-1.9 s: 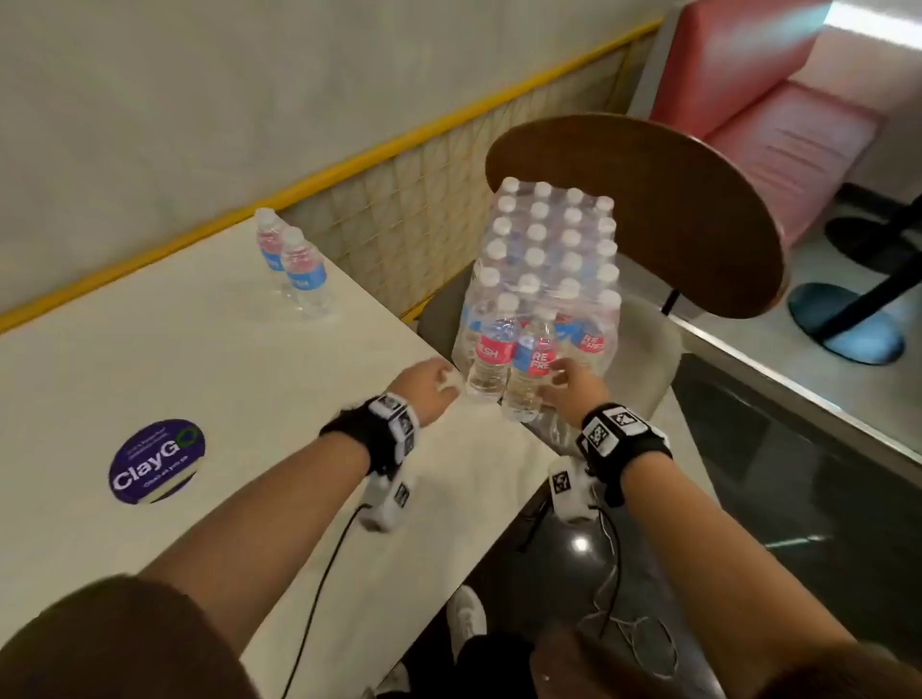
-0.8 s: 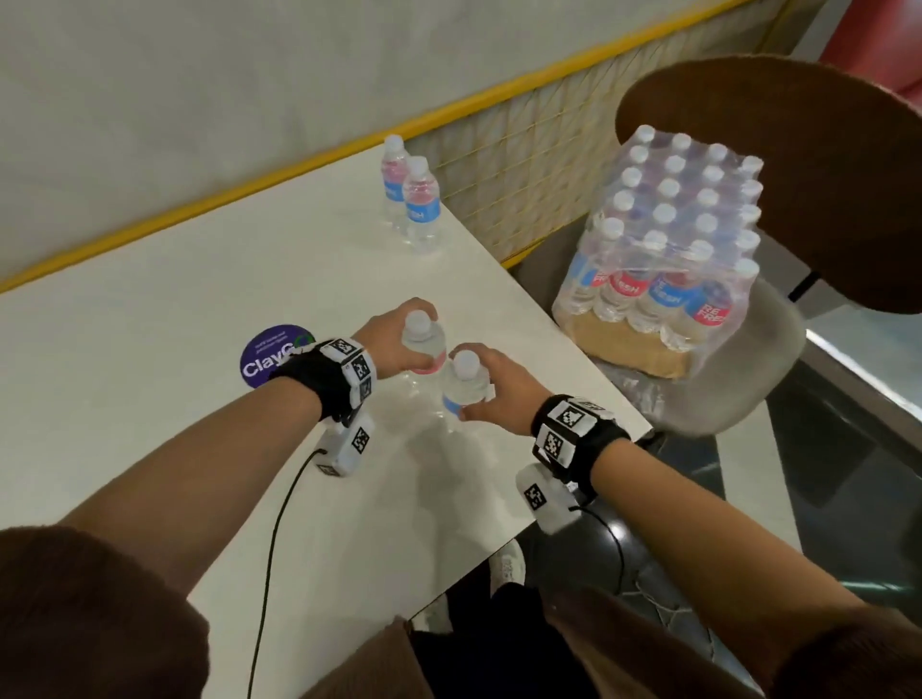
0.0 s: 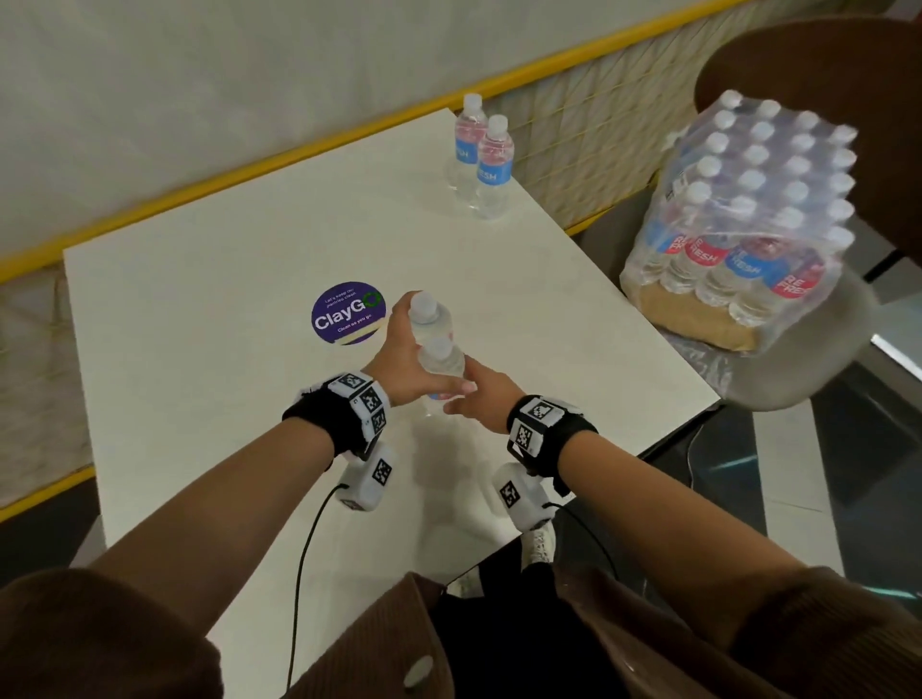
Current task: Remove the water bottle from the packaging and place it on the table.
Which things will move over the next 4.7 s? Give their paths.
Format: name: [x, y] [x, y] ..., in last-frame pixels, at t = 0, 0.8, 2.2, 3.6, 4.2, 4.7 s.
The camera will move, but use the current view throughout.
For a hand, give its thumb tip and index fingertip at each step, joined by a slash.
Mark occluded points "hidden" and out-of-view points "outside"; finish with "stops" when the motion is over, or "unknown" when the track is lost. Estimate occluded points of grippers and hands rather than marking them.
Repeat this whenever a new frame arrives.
small water bottle: [429, 323] [339, 347] hidden hidden hidden hidden
small water bottle: [441, 372] [322, 396] hidden [352, 402] stops
small water bottle: [706, 248] [706, 248] [722, 240] [480, 353] [455, 354] hidden
small water bottle: [749, 261] [749, 261] [749, 261] [752, 248] [722, 248] [616, 318]
left hand: [471, 387]/[427, 304] [354, 410]/[339, 318] [696, 263]/[703, 219] [477, 357]/[496, 344] [476, 338]/[488, 314] [610, 336]/[626, 257]
right hand: [443, 407]/[452, 350] [374, 432]/[371, 344] [714, 264]/[733, 233] [731, 241]/[784, 242] [722, 240]/[736, 243] [633, 293]/[643, 271]

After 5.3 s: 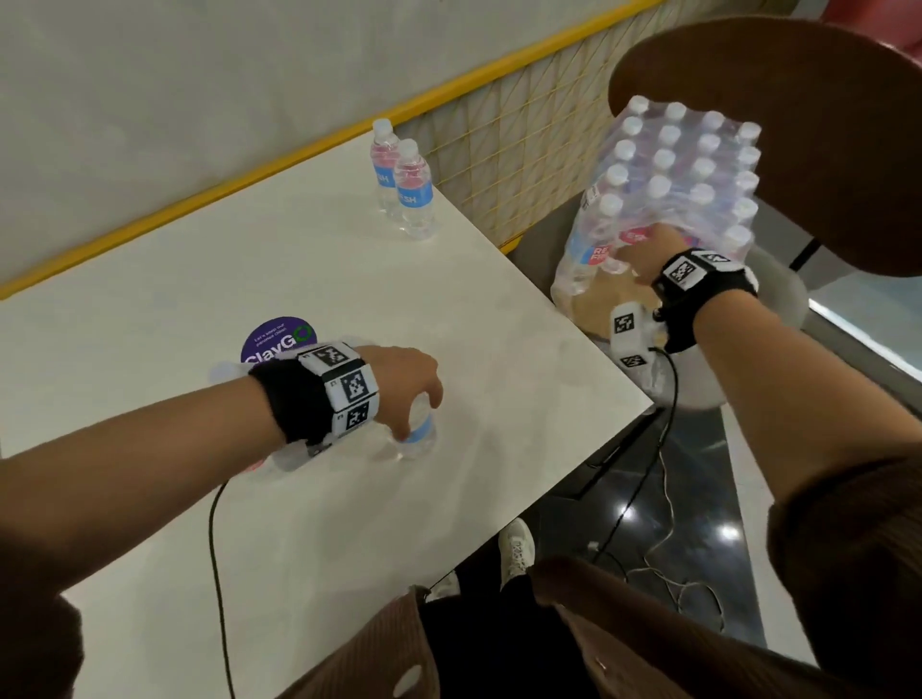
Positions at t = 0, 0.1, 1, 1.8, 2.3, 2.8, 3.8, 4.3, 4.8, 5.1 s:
small water bottle: [415, 427] [402, 429] [354, 428] hidden hidden hidden hidden hidden hidden hidden
small water bottle: [591, 245] [591, 245] [598, 269] [461, 392] [412, 440] [407, 443] [383, 457] [372, 464] stops
small water bottle: hidden hidden hidden hidden hidden hidden [465, 398] [406, 417] stops
left hand: [410, 436]/[436, 402] [392, 433]/[426, 406] [327, 438]/[382, 408] [477, 423]/[482, 363] [396, 466]/[439, 429] [405, 461]/[427, 435] [485, 411]/[484, 310] [453, 389]/[450, 346] [606, 291]/[624, 270] [629, 263]/[635, 223]
right hand: [608, 257]/[623, 242] [612, 251]/[625, 239] [589, 258]/[609, 245] [489, 377]/[474, 355] [638, 243]/[641, 229] [637, 238]/[652, 235] [473, 392]/[466, 357] [604, 273]/[597, 254] [673, 241]/[663, 220] [649, 282]/[630, 272]

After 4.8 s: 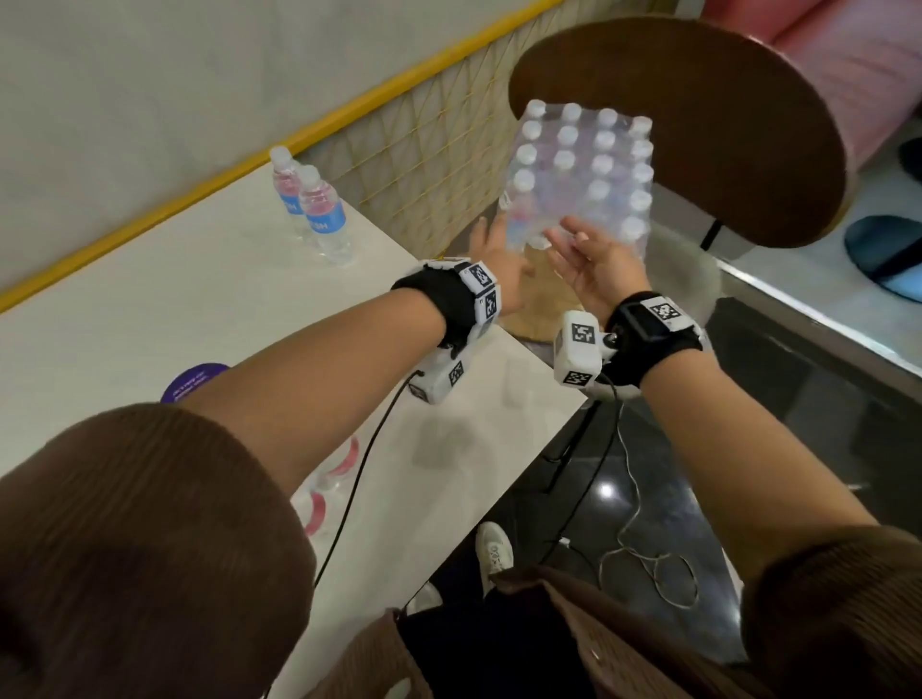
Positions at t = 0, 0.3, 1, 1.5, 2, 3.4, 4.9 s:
small water bottle: hidden hidden [595, 278] [474, 355] [388, 422] [370, 420] [370, 420]
small water bottle: hidden hidden hidden hidden hidden [534, 234] [327, 373]
left hand: [518, 299]/[535, 275] [537, 268]/[540, 228] [542, 292]/[555, 237] [487, 371]/[498, 340] [357, 423]/[410, 414] [507, 283]/[516, 233] [368, 370]/[368, 353]
right hand: [576, 242]/[562, 223] [561, 284]/[542, 276] [597, 255]/[593, 231] [509, 319]/[508, 302] [536, 280]/[537, 263] [542, 242]/[551, 245] [497, 250]/[525, 248]

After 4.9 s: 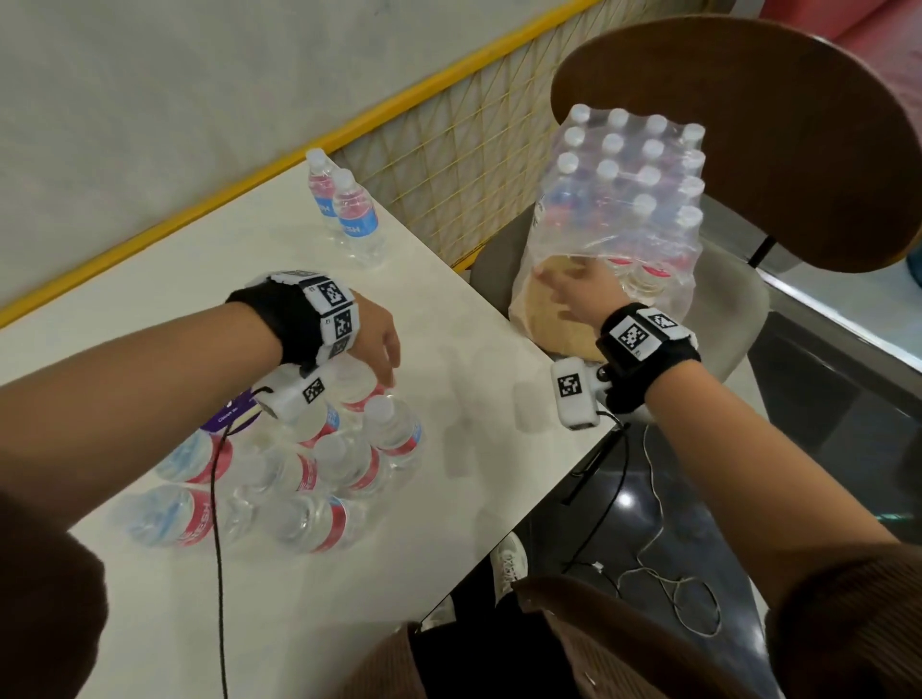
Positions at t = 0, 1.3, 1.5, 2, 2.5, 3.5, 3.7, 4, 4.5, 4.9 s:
small water bottle: [350, 464] [350, 464] [350, 464] [350, 464] [350, 464] [350, 464] [326, 466] [306, 476] [196, 552] [98, 612]
small water bottle: [392, 429] [392, 429] [392, 429] [392, 429] [392, 429] [392, 429] [365, 419] [351, 426] [287, 466] [269, 476]
small water bottle: [353, 385] hidden hidden hidden hidden [284, 425] stops
small water bottle: hidden [602, 273] [574, 309] [470, 421] [434, 438] [384, 482] [378, 481] [362, 490] [306, 529] [303, 536]
left hand: [394, 384]/[394, 363] [560, 299]/[575, 250] [561, 330]/[577, 276] [472, 424]/[490, 371] [419, 442]/[423, 358] [235, 506]/[157, 435] [323, 515]/[304, 416] [322, 503]/[323, 438] [253, 568]/[265, 481] [51, 479]/[53, 452]
right hand: [533, 265]/[561, 262] [605, 261]/[613, 266] [567, 282]/[576, 260] [480, 430]/[472, 375] [426, 468]/[429, 392] [390, 527]/[383, 415] [385, 530]/[376, 413] [365, 535]/[363, 415] [319, 577]/[306, 452] [358, 400]/[396, 363]

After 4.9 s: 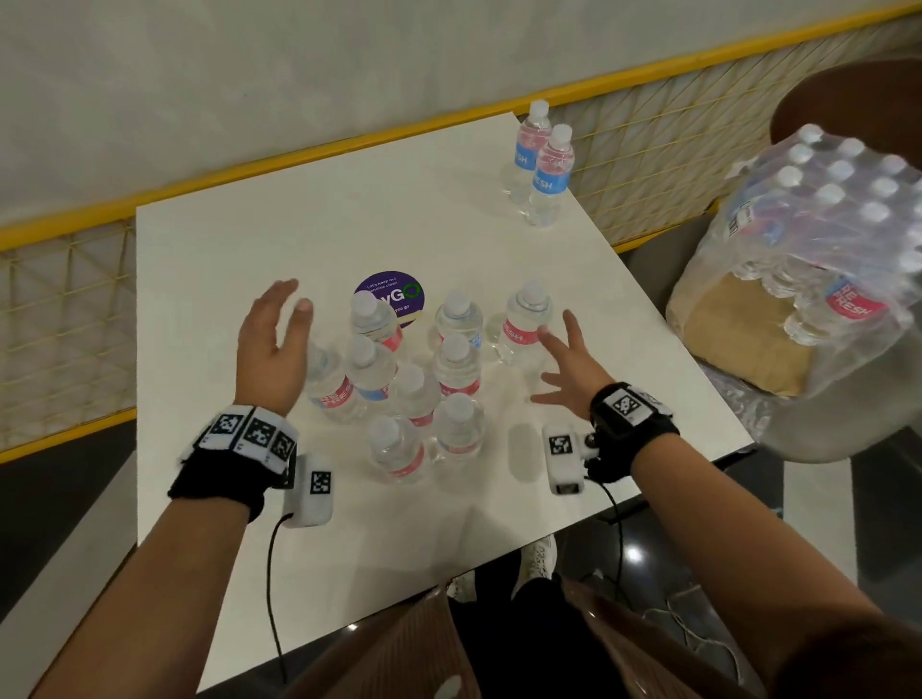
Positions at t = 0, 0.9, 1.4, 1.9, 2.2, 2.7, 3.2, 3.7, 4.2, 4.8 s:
small water bottle: [523, 323] [478, 322] stops
small water bottle: [458, 427] [458, 427] [451, 435] [428, 432] stops
small water bottle: [853, 300] [853, 300] [853, 300] [853, 300] [853, 300] [853, 300] [853, 300] [853, 300] [853, 300] [825, 292]
left hand: [304, 301]/[298, 284] [334, 314]/[341, 302] [314, 316]/[327, 320] [303, 323]/[312, 326] [303, 326]/[314, 331] [309, 262]/[289, 244] [490, 323]/[497, 324] [529, 291]/[521, 277] [777, 273]/[796, 236] [794, 295]/[801, 245]
right hand: [533, 332]/[564, 313] [467, 351]/[498, 331] [442, 385]/[456, 382] [458, 366]/[460, 387] [475, 377]/[477, 411] [547, 349]/[536, 360] [789, 252]/[772, 246] [856, 244]/[835, 233] [802, 292]/[808, 281] [829, 296]/[831, 304]

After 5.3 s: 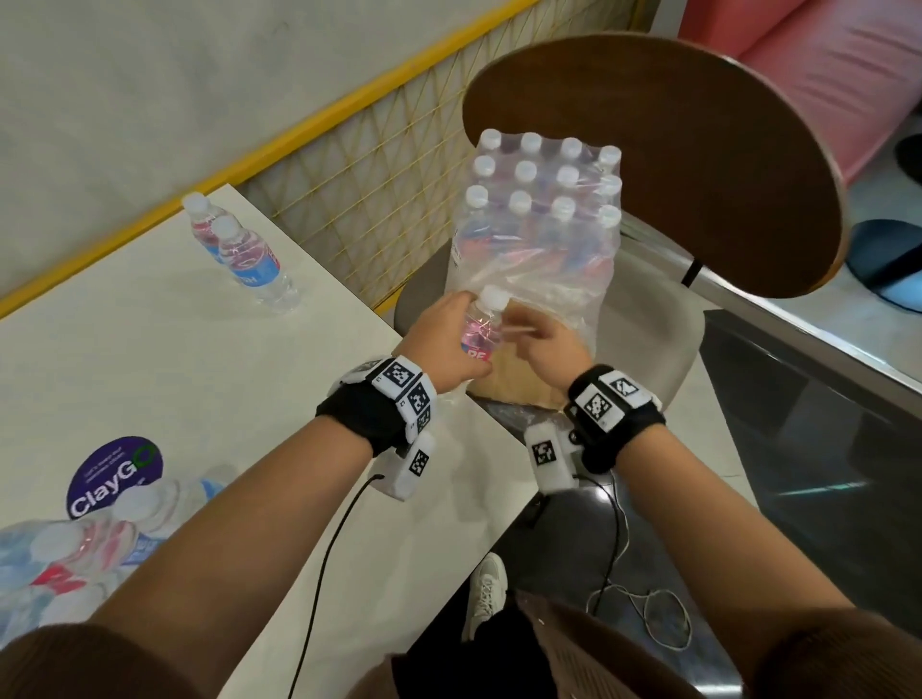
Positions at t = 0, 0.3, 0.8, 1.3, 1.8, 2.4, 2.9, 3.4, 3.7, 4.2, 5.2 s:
small water bottle: [481, 329] [479, 329] [465, 330] [371, 371] [278, 463] hidden hidden hidden hidden hidden hidden
small water bottle: hidden hidden [566, 287] [427, 407] [311, 534] [230, 610] stops
small water bottle: hidden hidden hidden hidden hidden hidden hidden hidden [553, 268] [471, 306] [342, 412]
left hand: [494, 371]/[482, 306] [487, 366]/[486, 295] [479, 374]/[469, 302] [397, 414]/[375, 359] [240, 502]/[293, 464] [384, 406]/[393, 374] [465, 316]/[481, 280] [479, 313]/[501, 275] [489, 330]/[482, 272] [477, 352]/[460, 306] [365, 434]/[359, 396]
right hand: [512, 345]/[496, 326] [523, 289]/[554, 269] [533, 332]/[546, 314] [403, 408]/[409, 383] [268, 579]/[259, 522] [353, 498]/[354, 470] [508, 326]/[520, 307] [563, 326]/[572, 289] [545, 312]/[558, 308] [504, 290]/[499, 291] [416, 443]/[407, 424]

